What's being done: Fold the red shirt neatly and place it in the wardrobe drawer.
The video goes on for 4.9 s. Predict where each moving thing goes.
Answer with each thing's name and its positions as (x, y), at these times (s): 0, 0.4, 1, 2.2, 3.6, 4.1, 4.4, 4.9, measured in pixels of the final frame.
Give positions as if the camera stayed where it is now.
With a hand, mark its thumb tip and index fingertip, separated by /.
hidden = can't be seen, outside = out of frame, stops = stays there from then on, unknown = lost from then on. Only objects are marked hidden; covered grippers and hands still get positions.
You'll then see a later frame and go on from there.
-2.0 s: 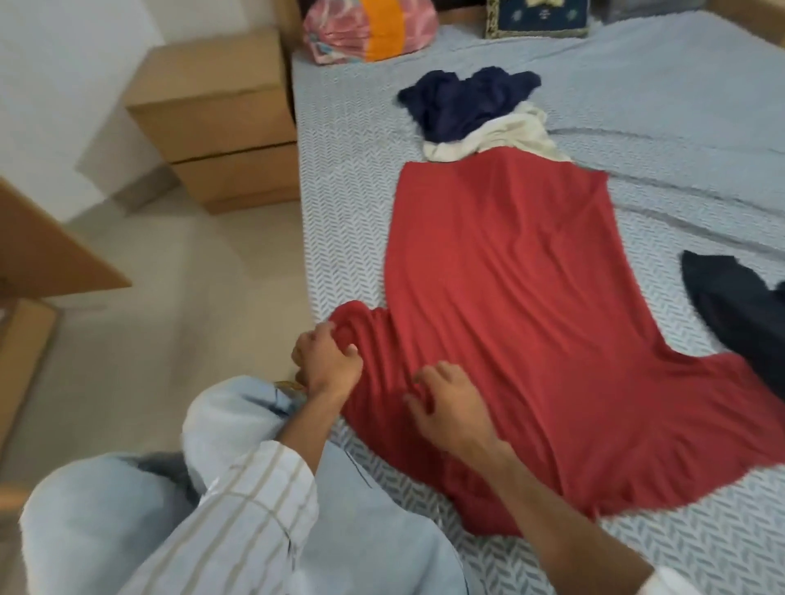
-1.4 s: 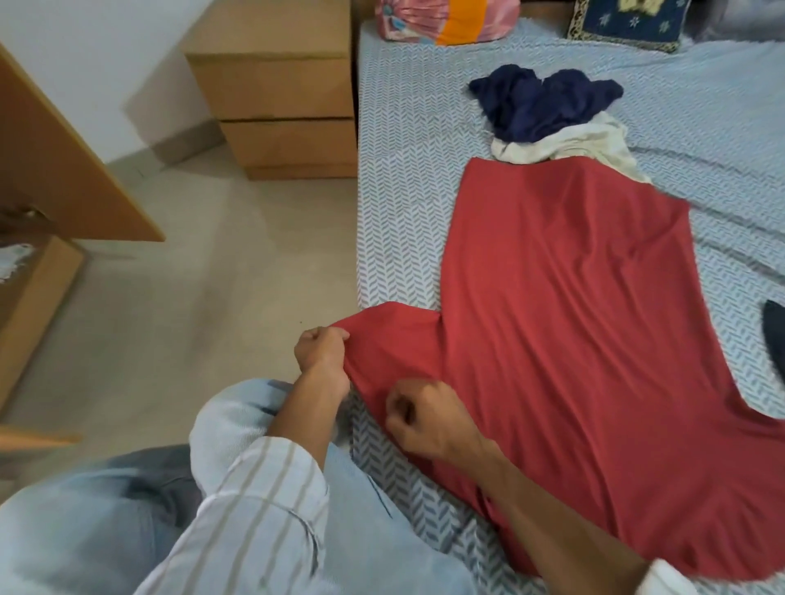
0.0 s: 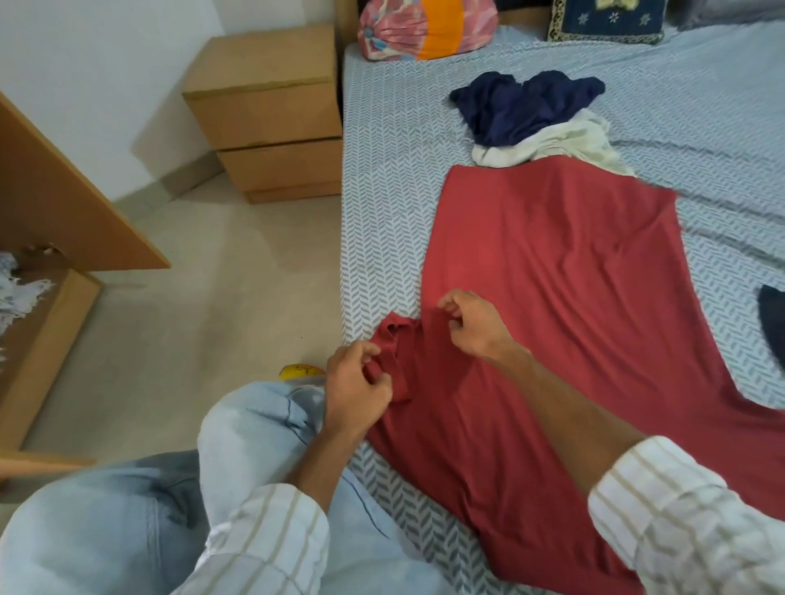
red polo shirt: (570, 356) (544, 327) (521, 318) (525, 313) (594, 299) (597, 300) (582, 304) (560, 316)
left hand: (380, 374)/(382, 354) (417, 298)/(416, 288) (437, 254)/(420, 274) (430, 256)/(419, 264) (678, 185)/(681, 181) (684, 187)/(683, 184) (690, 197)/(693, 182) (542, 290)/(541, 267)
right hand: (458, 327)/(440, 310) (449, 253)/(449, 250) (449, 175)/(457, 165) (520, 189)/(518, 188) (690, 255)/(700, 263) (712, 263)/(713, 272) (700, 255)/(712, 269) (666, 295)/(711, 278)

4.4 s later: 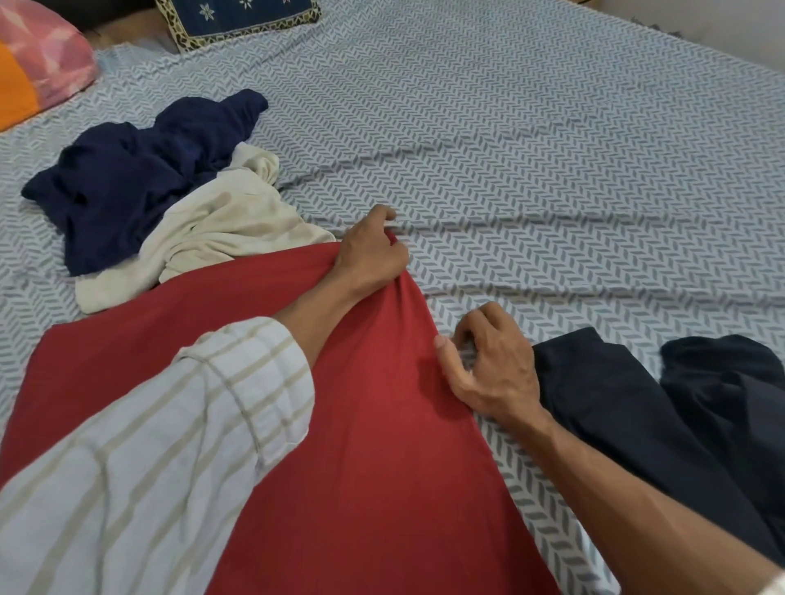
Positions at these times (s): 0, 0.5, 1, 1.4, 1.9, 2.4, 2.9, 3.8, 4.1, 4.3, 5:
red polo shirt: (325, 503) outside outside outside outside outside outside outside outside outside outside
left hand: (396, 246)/(394, 217) outside/(163, 587) outside outside outside outside outside outside outside outside outside
right hand: (440, 337)/(464, 344) (415, 461)/(466, 373) outside outside outside outside outside (110, 546)/(142, 538) (84, 437)/(87, 428) (50, 426)/(108, 394) (173, 320)/(189, 304)

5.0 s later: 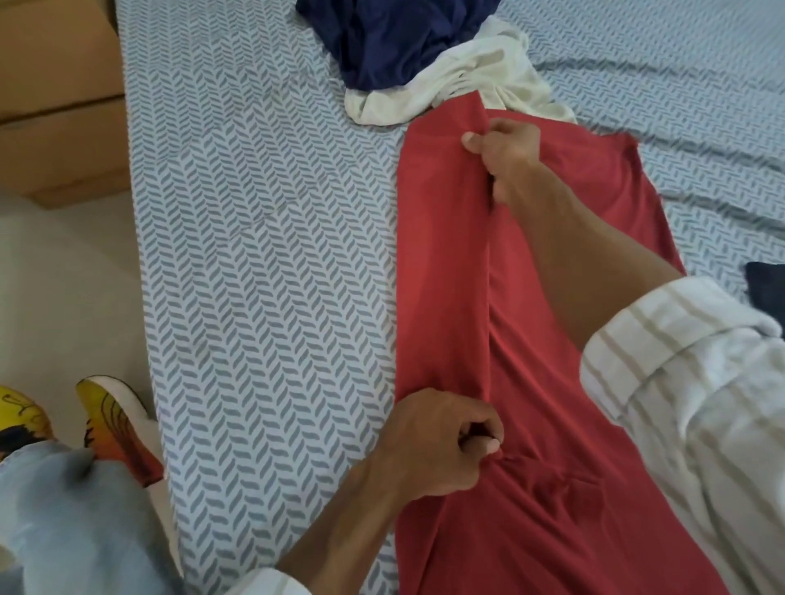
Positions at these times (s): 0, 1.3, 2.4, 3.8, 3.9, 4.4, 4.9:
red polo shirt: (534, 417) (610, 501) (621, 511) (608, 528) (611, 554) (558, 487) (552, 498)
left hand: (498, 437)/(501, 437) outside outside (548, 545)/(554, 584) (496, 497)/(535, 552) (523, 573)/(520, 559) outside/(426, 588)
right hand: (457, 140)/(472, 132) (587, 541)/(591, 507) (670, 554)/(689, 537) outside (664, 565)/(681, 561) outside outside

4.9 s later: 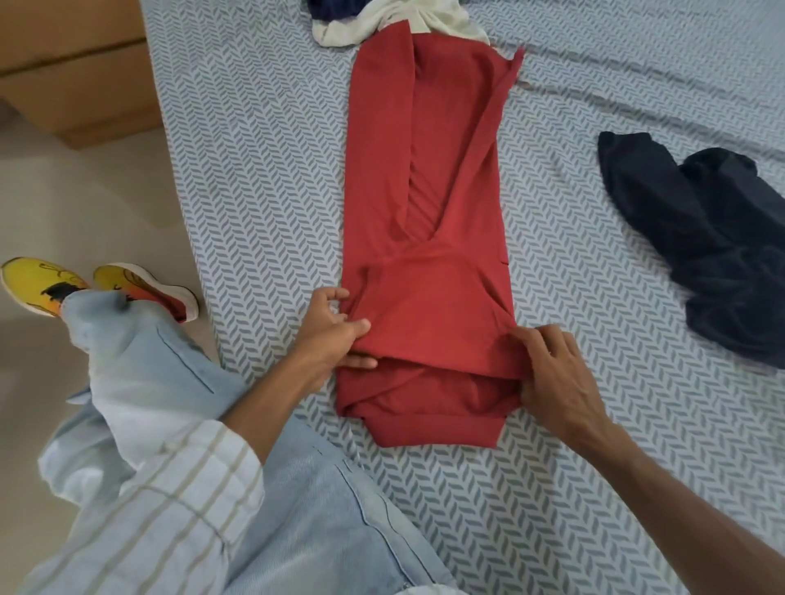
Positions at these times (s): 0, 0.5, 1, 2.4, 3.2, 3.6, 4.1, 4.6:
left hand: (370, 319)/(353, 293) (376, 329)/(358, 290) (456, 239)/(435, 243) (434, 242)/(408, 246) (413, 268)/(408, 261) (389, 313)/(372, 295) (384, 336)/(357, 303) (372, 350)/(360, 312)
right hand: (536, 384)/(517, 332) (533, 406)/(513, 363) (464, 172)/(468, 173) (427, 90)/(416, 77) (447, 224)/(434, 198) (432, 250)/(422, 216) (508, 384)/(486, 350) (542, 397)/(523, 378)

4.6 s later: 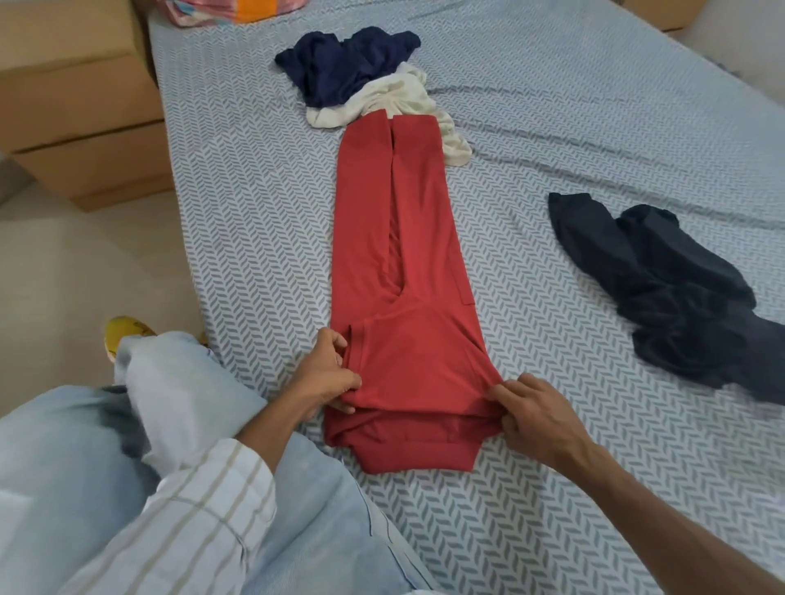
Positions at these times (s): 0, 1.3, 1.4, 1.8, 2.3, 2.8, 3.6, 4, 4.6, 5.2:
red polo shirt: (402, 288) (398, 275) (399, 273) (388, 248) (398, 265) (399, 274) (400, 274) (395, 276) (410, 356) (412, 368)
left hand: (359, 383)/(347, 348) (361, 133)/(357, 130) (354, 127)/(351, 121) (358, 120)/(347, 106) (331, 231)/(337, 210) (356, 180)/(343, 192) (355, 181)/(340, 171) (353, 183)/(345, 172) (321, 390)/(342, 372) (357, 356)/(343, 347)
right hand: (511, 420)/(494, 404) (421, 140)/(428, 135) (424, 137)/(430, 131) (426, 130)/(430, 115) (458, 217)/(463, 188) (435, 181)/(450, 197) (433, 181)/(442, 179) (452, 175)/(456, 171) (502, 385)/(490, 373) (473, 347)/(484, 338)

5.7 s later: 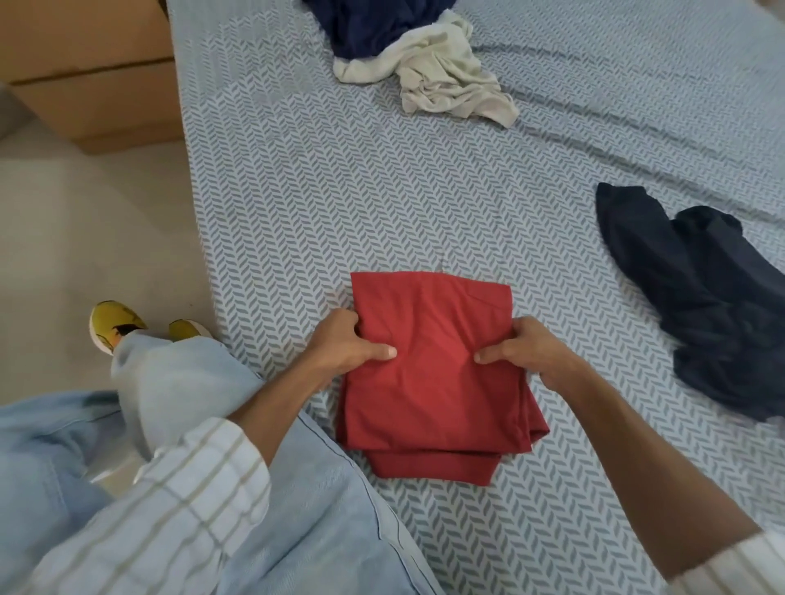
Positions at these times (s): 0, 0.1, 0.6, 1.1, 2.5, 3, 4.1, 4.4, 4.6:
red polo shirt: (435, 372) (436, 366) (385, 149) (386, 295) (386, 343) (386, 343) (289, 317) (240, 283) (184, 254)
left hand: (400, 353)/(378, 333) (396, 348)/(381, 319) (320, 214)/(303, 164) (326, 347)/(322, 325) (321, 330)/(288, 327) (333, 302)/(324, 298) (184, 333)/(171, 238) (123, 295)/(125, 211) (78, 266)/(78, 186)
right hand: (473, 363)/(483, 342) (475, 358)/(475, 332) (450, 212)/(450, 164) (430, 351)/(439, 316) (454, 315)/(483, 311) (422, 305)/(439, 299) (356, 237)/(342, 197) (303, 199)/(291, 155) (256, 170)/(242, 129)

